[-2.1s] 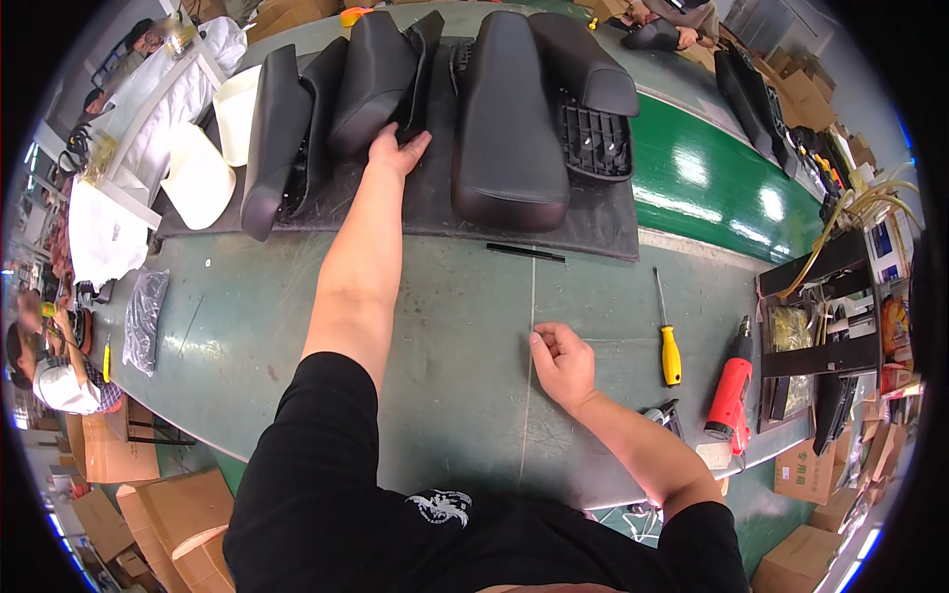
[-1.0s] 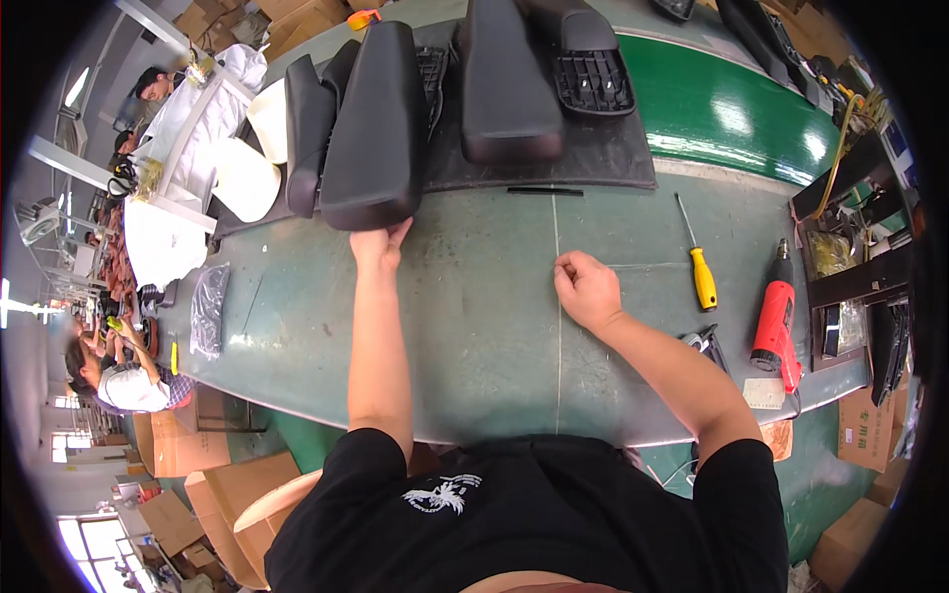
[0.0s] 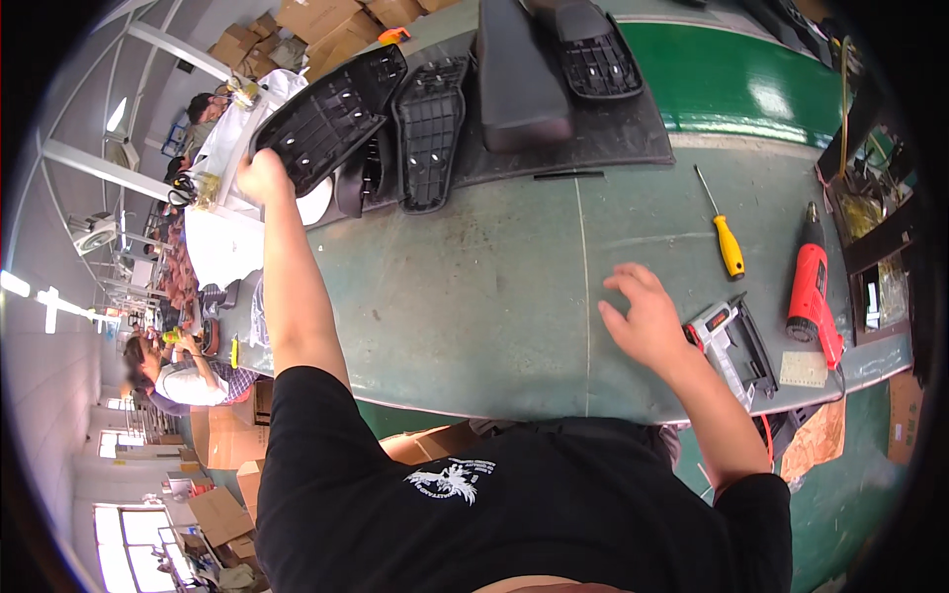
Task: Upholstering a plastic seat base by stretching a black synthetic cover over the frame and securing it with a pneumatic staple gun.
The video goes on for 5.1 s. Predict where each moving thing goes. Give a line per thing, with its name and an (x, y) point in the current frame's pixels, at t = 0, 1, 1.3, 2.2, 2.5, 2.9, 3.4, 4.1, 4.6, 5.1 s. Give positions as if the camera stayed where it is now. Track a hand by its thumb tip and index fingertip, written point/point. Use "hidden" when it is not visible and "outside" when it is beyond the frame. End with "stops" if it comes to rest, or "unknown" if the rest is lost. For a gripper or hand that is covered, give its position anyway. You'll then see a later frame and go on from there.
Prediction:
black covered motorcycle seat: (329, 119) (545, 304) (565, 306) (578, 266) (585, 267) (623, 276) (613, 272) (599, 286) (574, 284) (538, 297)
left hand: (265, 159)/(257, 150) (388, 357)/(397, 320) (418, 332)/(429, 298) (435, 347)/(456, 317) (431, 354)/(457, 319) (446, 348)/(461, 316) (429, 341)/(428, 290) (378, 328)/(389, 303) (388, 348)/(392, 339) (396, 340)/(389, 300)
right hand: (608, 307)/(612, 284) (758, 287)/(711, 219) (775, 315)/(748, 241) (719, 319)/(686, 207) (742, 306)/(708, 212) (733, 294)/(742, 216) (695, 291)/(717, 225) (685, 324)/(702, 234) (684, 275)/(698, 221) (665, 268)/(657, 257)

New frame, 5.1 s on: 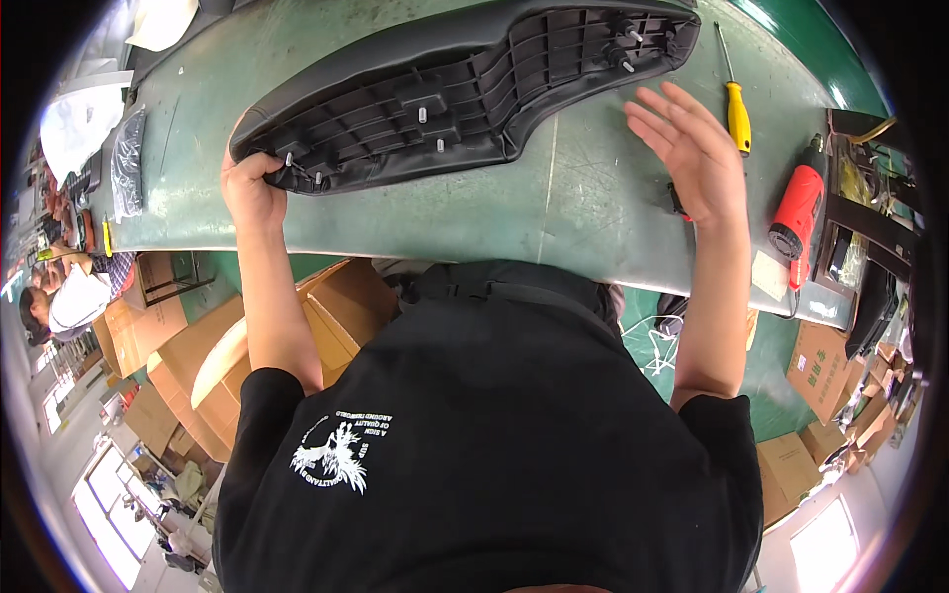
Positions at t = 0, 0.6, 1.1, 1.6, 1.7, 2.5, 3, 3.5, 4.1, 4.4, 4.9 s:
black covered motorcycle seat: (474, 96) (485, 100) (521, 88) (567, 79) (571, 74) (503, 46) (506, 73) (491, 75) (499, 78) (485, 73) (494, 69)
yellow-handled screwdriver: (734, 87) (744, 91) (772, 180) (613, 205) (611, 201) (622, 188) (624, 185) (619, 178) (623, 179) (621, 171) (623, 182)
left hand: (269, 164)/(258, 111) (290, 126)/(306, 57) (508, 68)/outside (503, 111)/outside (516, 115)/outside (470, 66)/outside (487, 59)/outside (484, 34)/outside (488, 42)/outside (473, 25)/outside (482, 26)/outside
right hand: (678, 107)/(659, 89) (741, 124)/(755, 108) (780, 235)/(777, 205) (622, 256)/(620, 199) (621, 249)/(618, 197) (654, 241)/(634, 186) (658, 237)/(636, 183) (651, 219)/(629, 183) (650, 224)/(629, 175) (650, 217)/(623, 177) (642, 225)/(628, 180)

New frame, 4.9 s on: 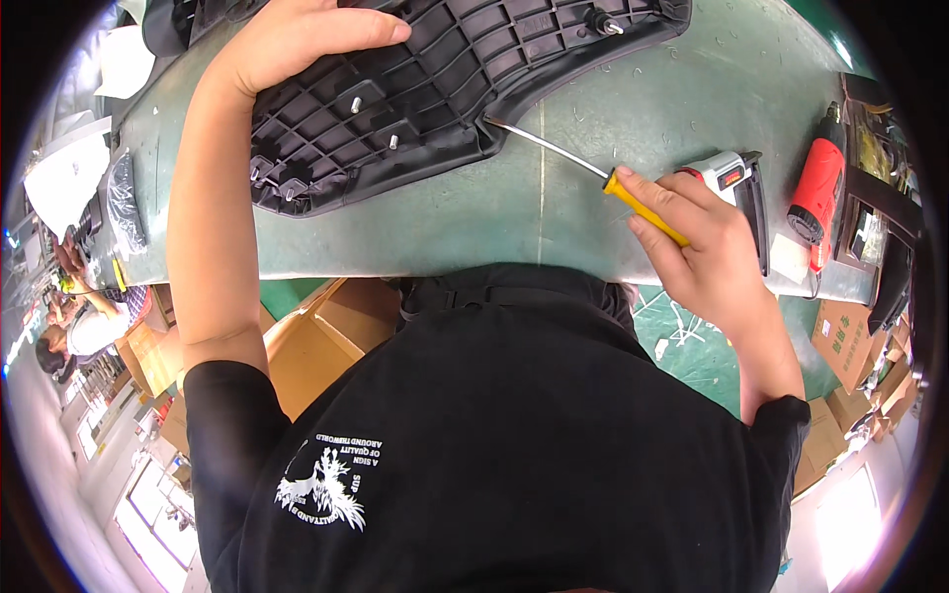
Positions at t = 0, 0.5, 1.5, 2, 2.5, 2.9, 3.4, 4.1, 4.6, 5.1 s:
black covered motorcycle seat: (449, 71) (451, 75) (446, 79) (449, 75) (435, 78) (449, 114) (432, 123) (432, 88) (458, 99) (434, 113)
yellow-handled screwdriver: (614, 182) (611, 188) (608, 192) (585, 208) (624, 175) (594, 236) (597, 231) (597, 190) (586, 234) (582, 236)
left hand: (418, 29)/outside (421, 34)/outside (425, 36)/outside (420, 31)/outside (407, 27)/outside (448, 74)/outside (440, 74)/(449, 2) (401, 43)/outside (437, 72)/outside (435, 66)/outside
right hand: (642, 224)/(622, 177) (635, 227)/(622, 181) (630, 226)/(615, 185) (620, 215)/(578, 208) (637, 215)/(636, 169) (610, 282)/(605, 232) (618, 272)/(605, 224) (621, 233)/(590, 195) (611, 274)/(599, 226) (602, 273)/(592, 225)

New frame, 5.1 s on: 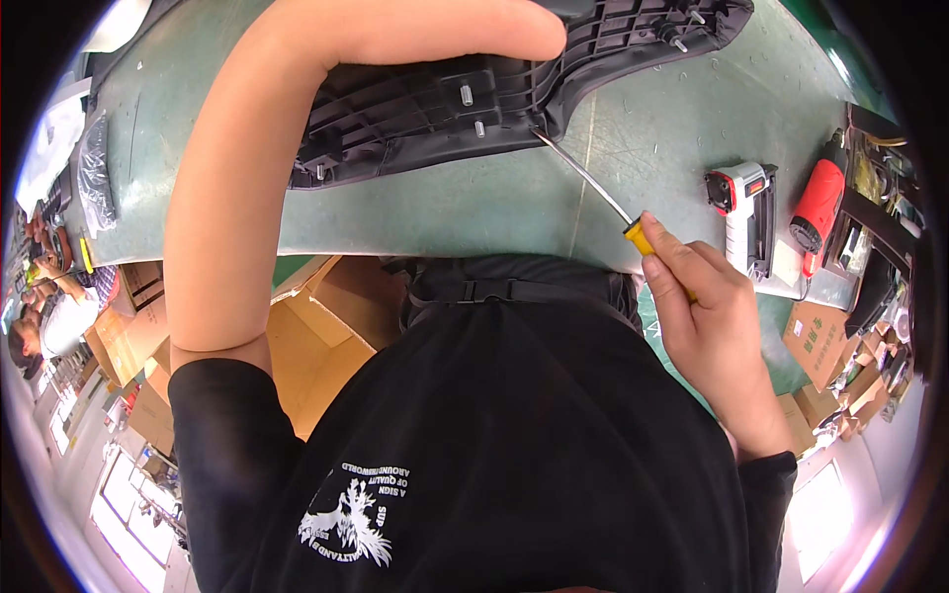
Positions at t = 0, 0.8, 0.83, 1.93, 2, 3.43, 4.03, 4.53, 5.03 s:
black covered motorcycle seat: (522, 77) (522, 59) (520, 58) (543, 69) (550, 71) (516, 45) (495, 33) (523, 12) outside
yellow-handled screwdriver: (635, 228) (612, 213) (613, 211) (642, 229) (637, 228) (642, 187) (699, 184) (772, 102) (767, 81)
left hand: (557, 26)/outside (527, 4)/outside (524, 1)/outside (549, 25)/outside (555, 30)/outside outside outside (547, 79)/(524, 33) (523, 61)/(518, 39)
right hand: (652, 267)/(646, 219) (618, 256)/(625, 210) (619, 255)/(626, 209) (671, 283)/(671, 237) (665, 280)/(663, 237) (680, 225)/(664, 192) (698, 235)/(706, 187) (771, 135)/(784, 111) (618, 71)/(614, 42)

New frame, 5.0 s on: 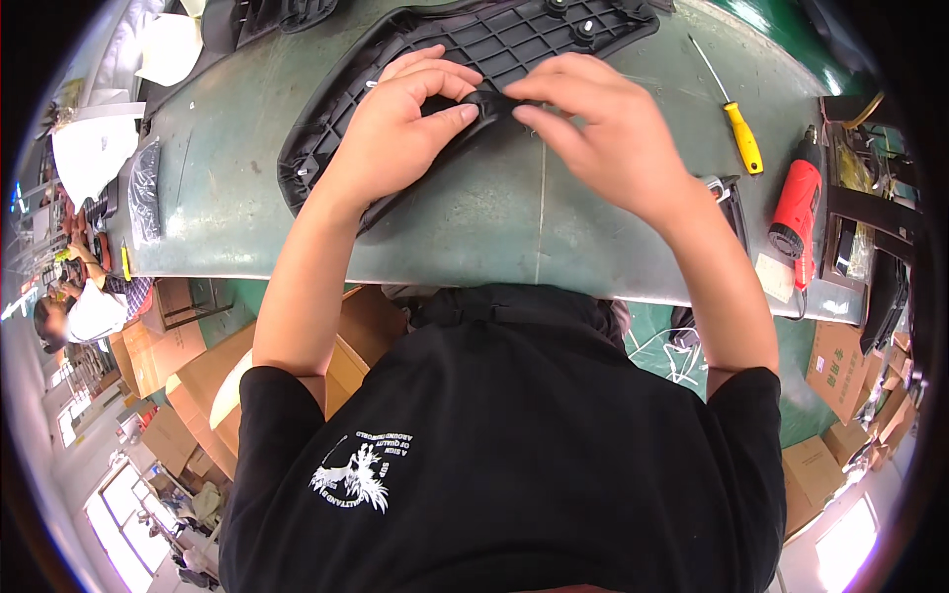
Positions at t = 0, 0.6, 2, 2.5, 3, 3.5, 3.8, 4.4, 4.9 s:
black covered motorcycle seat: (472, 62) (459, 65) (427, 218) (417, 185) (411, 146) (412, 124) (418, 128) (428, 156) (471, 187)
left hand: (472, 117)/(469, 101) (473, 109)/(473, 98) (421, 164)/(423, 173) (432, 114)/(426, 135) (419, 97)/(407, 113) (421, 84)/(410, 99) (415, 93)/(407, 106) (399, 98)/(393, 89) (444, 202)/(432, 168)
right hand: (531, 111)/(524, 89) (504, 108)/(500, 95) (446, 167)/(461, 188) (455, 93)/(449, 113) (426, 89)/(438, 132) (434, 81)/(440, 96) (430, 94)/(441, 104) (424, 114)/(433, 127) (444, 169)/(435, 174)

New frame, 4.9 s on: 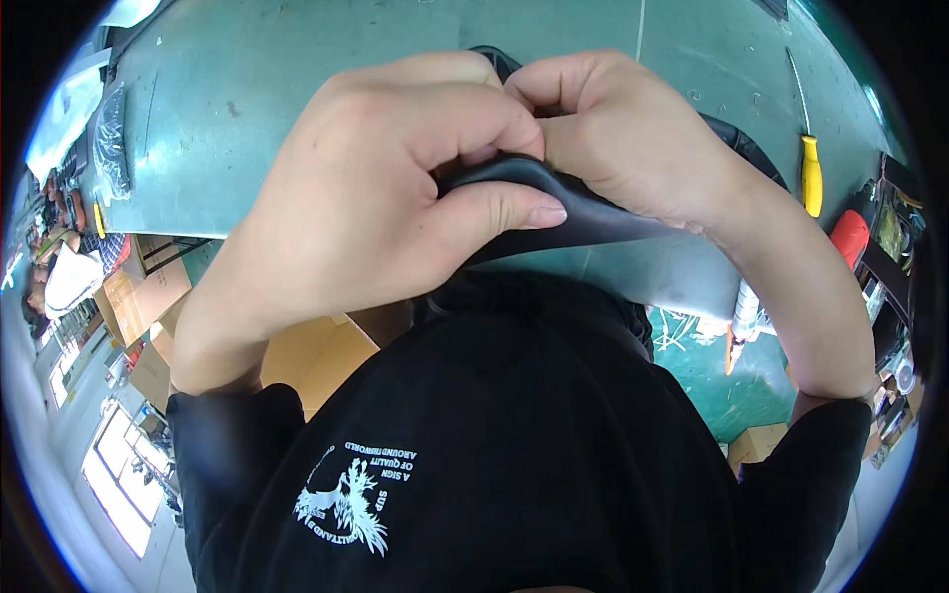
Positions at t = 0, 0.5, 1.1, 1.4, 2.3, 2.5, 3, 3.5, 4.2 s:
black covered motorcycle seat: (556, 193) (492, 226) (483, 176) (494, 138) (474, 132) (480, 125) (476, 129) (480, 132) (471, 139)
grey pneumatic staple gun: (746, 308) (746, 308) (746, 308) (762, 248) (654, 249) (630, 231) (617, 224) (596, 225) (581, 250)
left hand: (521, 217)/(512, 164) (507, 309)/(505, 298) (472, 233)/(476, 234) (479, 203)/(483, 202) (485, 204)/(485, 205) (486, 208)/(484, 205) (484, 207)/(485, 203) (485, 210)/(486, 204) (480, 199)/(475, 201)
right hand: (512, 149)/(494, 149) (503, 280)/(515, 275) (610, 266)/(614, 269) (743, 238)/(781, 224) (640, 277)/(628, 243) (624, 261)/(607, 230) (615, 255)/(605, 245) (602, 264)/(588, 252) (588, 293)/(575, 272)

